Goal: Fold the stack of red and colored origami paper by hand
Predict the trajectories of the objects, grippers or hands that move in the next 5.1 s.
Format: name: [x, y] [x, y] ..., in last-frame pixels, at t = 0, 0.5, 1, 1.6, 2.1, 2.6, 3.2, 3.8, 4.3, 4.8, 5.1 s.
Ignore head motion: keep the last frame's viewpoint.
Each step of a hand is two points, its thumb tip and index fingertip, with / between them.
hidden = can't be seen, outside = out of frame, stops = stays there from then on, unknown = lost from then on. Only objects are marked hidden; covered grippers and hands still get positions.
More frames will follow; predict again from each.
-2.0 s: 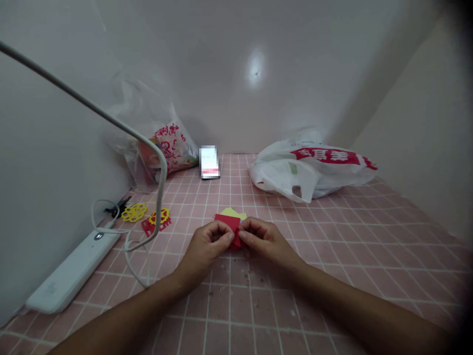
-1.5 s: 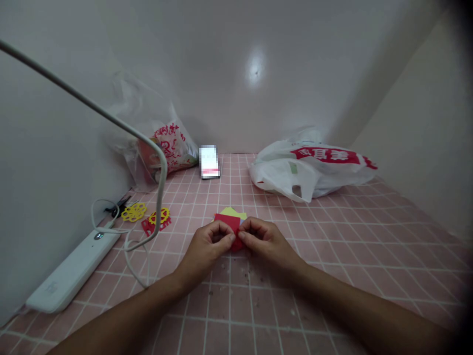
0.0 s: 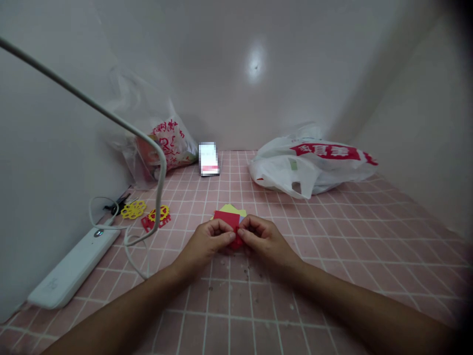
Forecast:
left hand: [239, 234]/[231, 236] [233, 227]/[229, 232] [237, 230]/[232, 235] [236, 230]/[230, 233] [238, 232]/[232, 237] [232, 224]/[227, 231] [235, 231]/[224, 225] [237, 233]/[228, 222] [233, 231]/[229, 226] stops

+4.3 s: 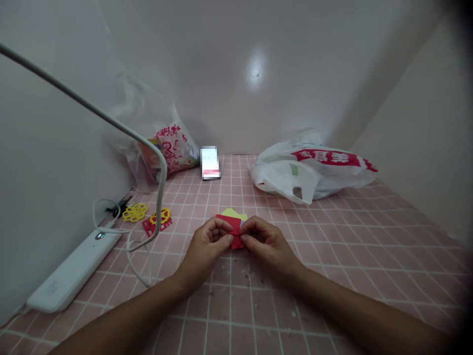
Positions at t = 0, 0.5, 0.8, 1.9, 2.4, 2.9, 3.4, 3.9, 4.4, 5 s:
right hand: [241, 237]/[243, 236] [242, 238]/[240, 238] [243, 235]/[243, 235] [242, 231]/[242, 231] [239, 235]/[240, 234] [240, 228]/[244, 237] [238, 236]/[242, 232] [241, 235]/[244, 240] [242, 232]/[246, 237] [242, 231]/[246, 237]

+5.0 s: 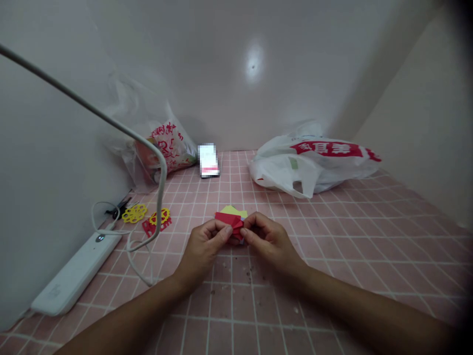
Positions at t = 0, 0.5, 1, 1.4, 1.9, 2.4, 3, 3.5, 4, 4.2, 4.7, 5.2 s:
left hand: [234, 226]/[235, 235] [238, 231]/[235, 234] [233, 230]/[228, 235] [235, 233]/[232, 237] [237, 237]/[234, 240] [236, 236]/[234, 239] [230, 228]/[228, 238] [234, 231]/[232, 237] [233, 229]/[231, 238] [231, 227]/[229, 234] [232, 227]/[230, 235] [236, 231]/[232, 238]
right hand: [241, 229]/[245, 234] [240, 229]/[247, 234] [236, 230]/[239, 231] [237, 227]/[242, 238] [237, 231]/[246, 243] [238, 232]/[245, 243] [239, 227]/[243, 244] [238, 230]/[246, 244] [238, 229]/[243, 239] [233, 234]/[238, 238] [237, 235]/[237, 233] [238, 233]/[241, 238]

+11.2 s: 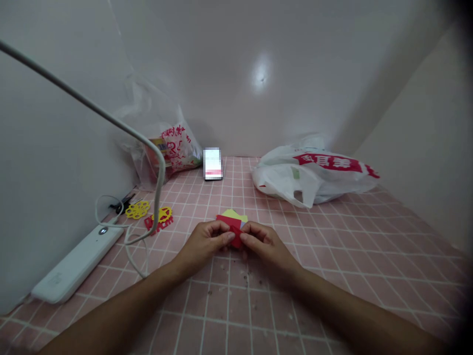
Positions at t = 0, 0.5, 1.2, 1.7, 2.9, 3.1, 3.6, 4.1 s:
left hand: [236, 236]/[233, 242] [237, 238]/[234, 244] [236, 245]/[232, 249] [241, 246]/[239, 244] [232, 236]/[232, 235] stops

